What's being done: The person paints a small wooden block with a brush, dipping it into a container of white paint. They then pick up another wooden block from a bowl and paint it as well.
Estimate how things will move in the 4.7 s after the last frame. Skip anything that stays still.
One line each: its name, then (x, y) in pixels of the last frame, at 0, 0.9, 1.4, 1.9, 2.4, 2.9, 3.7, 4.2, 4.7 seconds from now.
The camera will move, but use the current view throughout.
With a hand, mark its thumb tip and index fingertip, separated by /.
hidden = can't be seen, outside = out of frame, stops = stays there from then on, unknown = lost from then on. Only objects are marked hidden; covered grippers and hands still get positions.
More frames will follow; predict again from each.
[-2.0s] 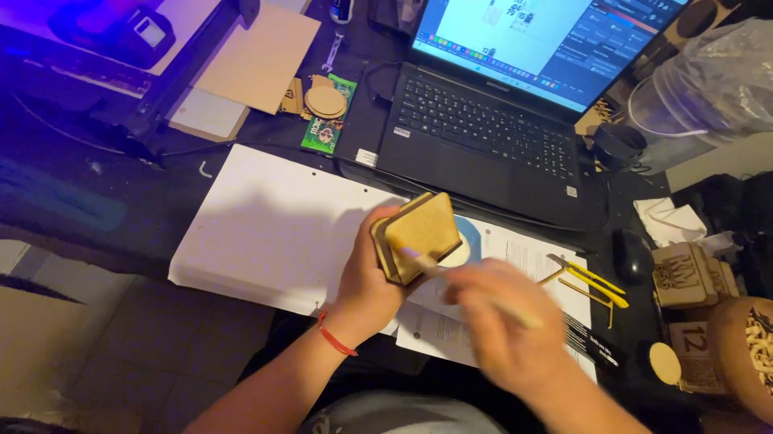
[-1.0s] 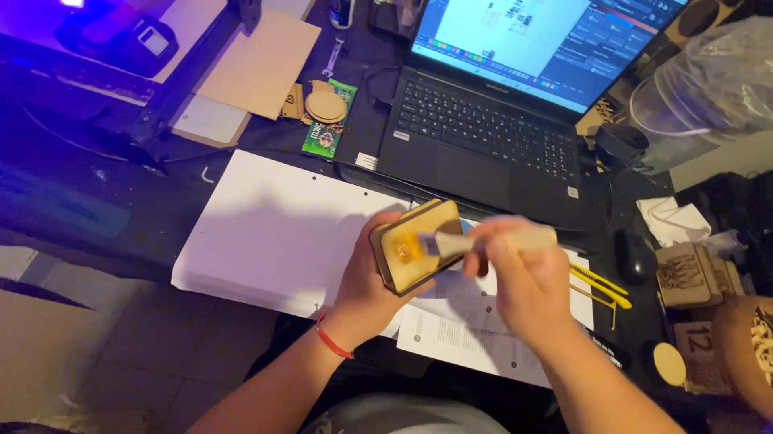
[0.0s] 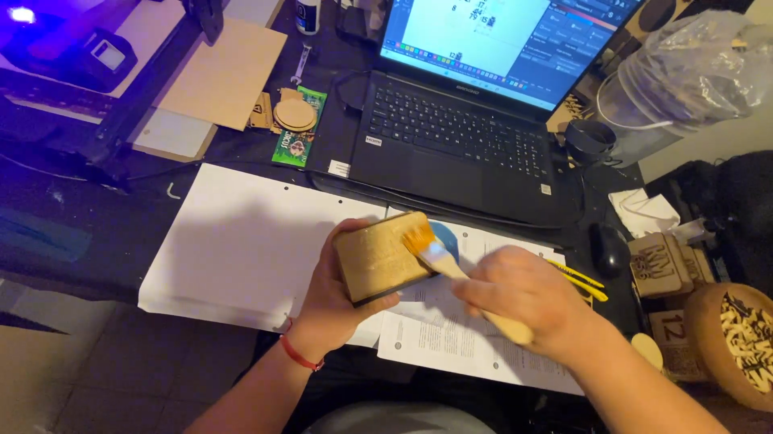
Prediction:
flat paintbrush with wooden handle: (465, 283) (407, 314) (457, 279) (510, 255) (472, 271) (437, 310) (480, 305) (458, 317) (473, 293)
left hand: (404, 297)/(363, 218) (401, 298)/(363, 228) (407, 296)/(370, 233) (415, 292)/(366, 230) (405, 292)/(357, 235) (394, 284)/(354, 236) (394, 286)/(356, 245) (392, 287)/(351, 239) (401, 286)/(355, 235)
right hand: (471, 313)/(454, 297) (407, 317)/(395, 304) (453, 286)/(448, 284) (510, 253)/(496, 253) (481, 260)/(468, 268) (433, 303)/(423, 309) (479, 299)/(472, 305) (462, 316)/(449, 319) (473, 297)/(464, 290)

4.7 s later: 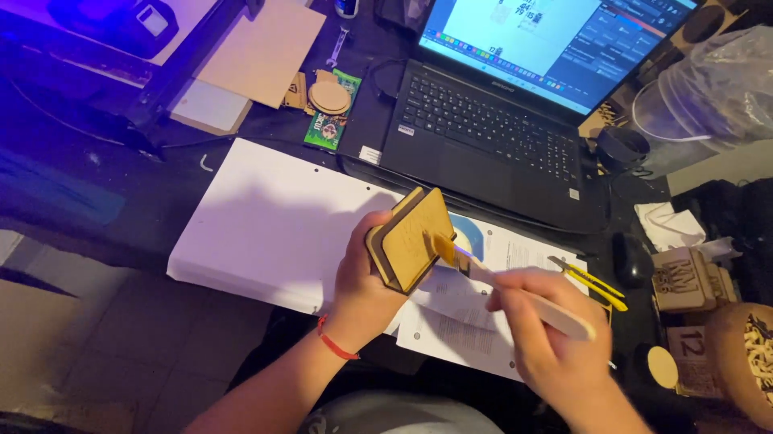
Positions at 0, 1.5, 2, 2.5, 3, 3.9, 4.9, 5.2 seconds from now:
engraved wooden block holder: (411, 239) (418, 247) (423, 254) (421, 254) (418, 257) (413, 251) (420, 258) (454, 278)
flat paintbrush with wooden handle: (510, 287) (414, 317) (523, 259) (586, 250) (551, 284) (446, 350) (588, 310) (541, 396)
left hand: (429, 276)/(388, 220) (415, 277)/(393, 223) (432, 296)/(398, 217) (429, 299)/(396, 217) (428, 299)/(388, 225) (412, 287)/(384, 231) (428, 303)/(394, 222) (463, 328)/(422, 235)
right hand: (511, 290)/(500, 283) (415, 320)/(397, 309) (517, 250)/(496, 247) (592, 242)/(574, 248) (561, 278)/(541, 282) (435, 362)/(429, 347) (589, 300)/(574, 303) (561, 414)/(522, 398)

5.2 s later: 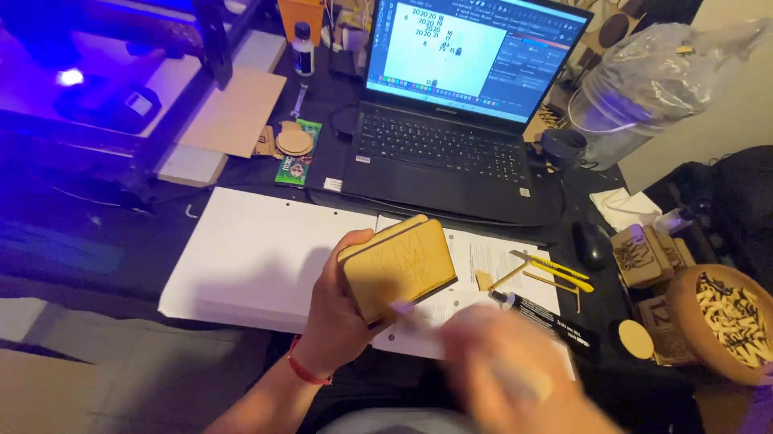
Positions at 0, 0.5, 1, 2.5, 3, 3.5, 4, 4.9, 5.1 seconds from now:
engraved wooden block holder: (397, 269) (447, 307) (517, 376) (520, 433) (500, 418) (509, 432) outside outside outside
flat paintbrush with wooden handle: (459, 344) outside outside (696, 412) outside outside outside outside outside
left hand: (410, 310)/(368, 237) (436, 328)/(410, 264) outside/(475, 332) outside/(491, 377) outside/(477, 373) outside/(494, 393) outside/(495, 396) outside/(503, 390) outside/(503, 405)
right hand: (470, 352)/(448, 351) outside outside (712, 403)/(673, 392) outside/(674, 424) outside outside outside outside

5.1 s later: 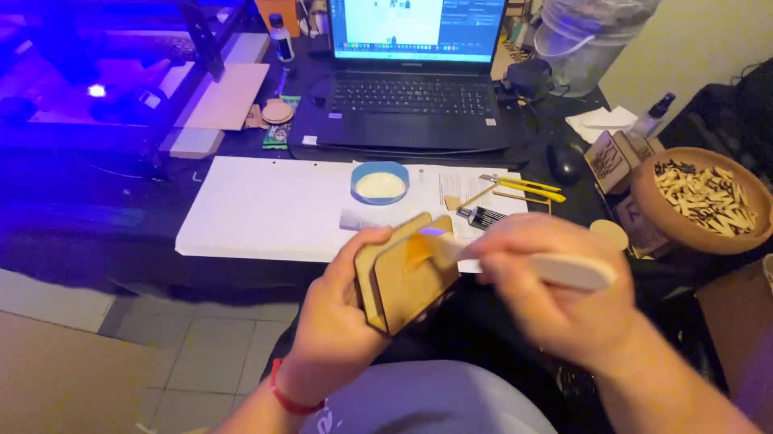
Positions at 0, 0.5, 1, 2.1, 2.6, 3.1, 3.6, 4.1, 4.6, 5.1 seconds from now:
engraved wooden block holder: (407, 274) (409, 272) (413, 279) (411, 265) (405, 252) (396, 248) (397, 249) (393, 258) (390, 250) (392, 259)
flat paintbrush with wooden handle: (507, 259) (504, 311) (539, 258) (478, 303) (512, 257) (505, 251) (493, 260) (457, 297) (474, 311) (491, 266)
left hand: (430, 304)/(398, 238) (431, 318)/(395, 234) (428, 333)/(392, 232) (433, 314)/(398, 224) (421, 297)/(385, 214) (420, 293)/(371, 210) (419, 289)/(374, 213) (416, 302)/(371, 222) (394, 290)/(370, 218) (417, 303)/(370, 227)
right hand: (494, 259)/(478, 253) (489, 315)/(470, 306) (526, 260)/(512, 254) (463, 301)/(448, 303) (531, 245)/(512, 244) (521, 243)/(502, 243) (503, 272)/(495, 247) (464, 342)/(440, 290) (482, 332)/(457, 311) (491, 253)/(478, 256)

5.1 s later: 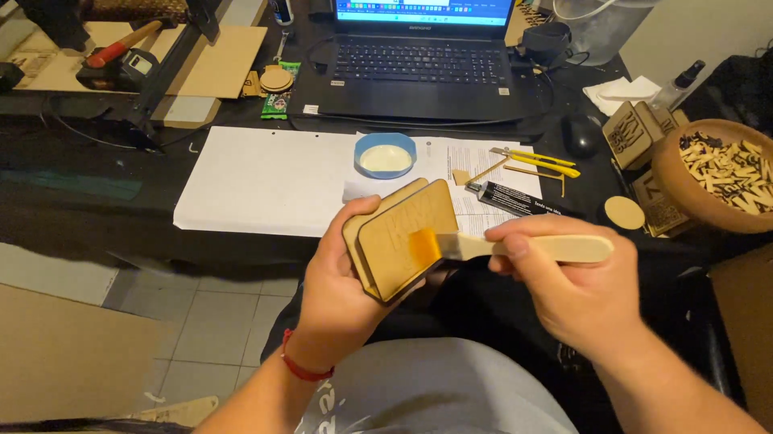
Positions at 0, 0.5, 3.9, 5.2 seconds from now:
engraved wooden block holder: (401, 239) (398, 232) (277, 69) (283, 63)
flat paintbrush with wooden handle: (507, 247) (502, 268) (551, 231) (432, 146)
left hand: (428, 285)/(378, 204) (416, 276)/(373, 199) (263, 97)/(261, 90) (342, 174)/(337, 181)
right hand: (508, 233)/(492, 237) (502, 266)/(482, 262) (603, 249)/(590, 224) (447, 123)/(432, 134)

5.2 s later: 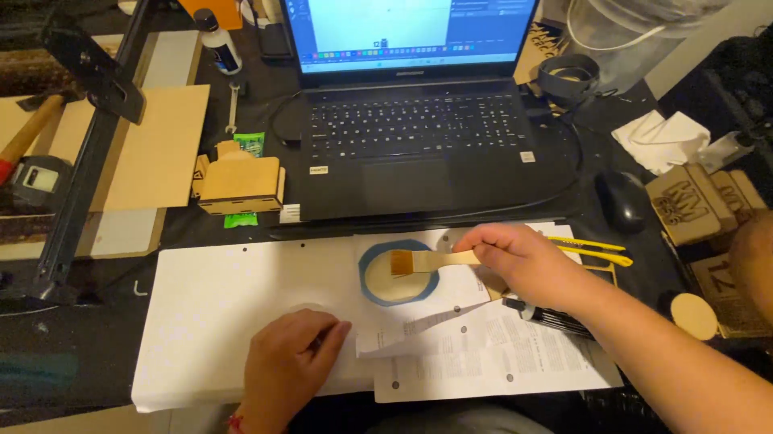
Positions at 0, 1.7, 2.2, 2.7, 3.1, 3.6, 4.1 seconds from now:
flat paintbrush with wooden handle: (453, 258) (418, 257) (418, 257) (418, 257) hidden hidden hidden
wooden bowl of cut-out letters: (754, 271) outside outside outside outside outside (770, 294)
right hand: (476, 246)/(457, 260) outside outside outside outside outside outside

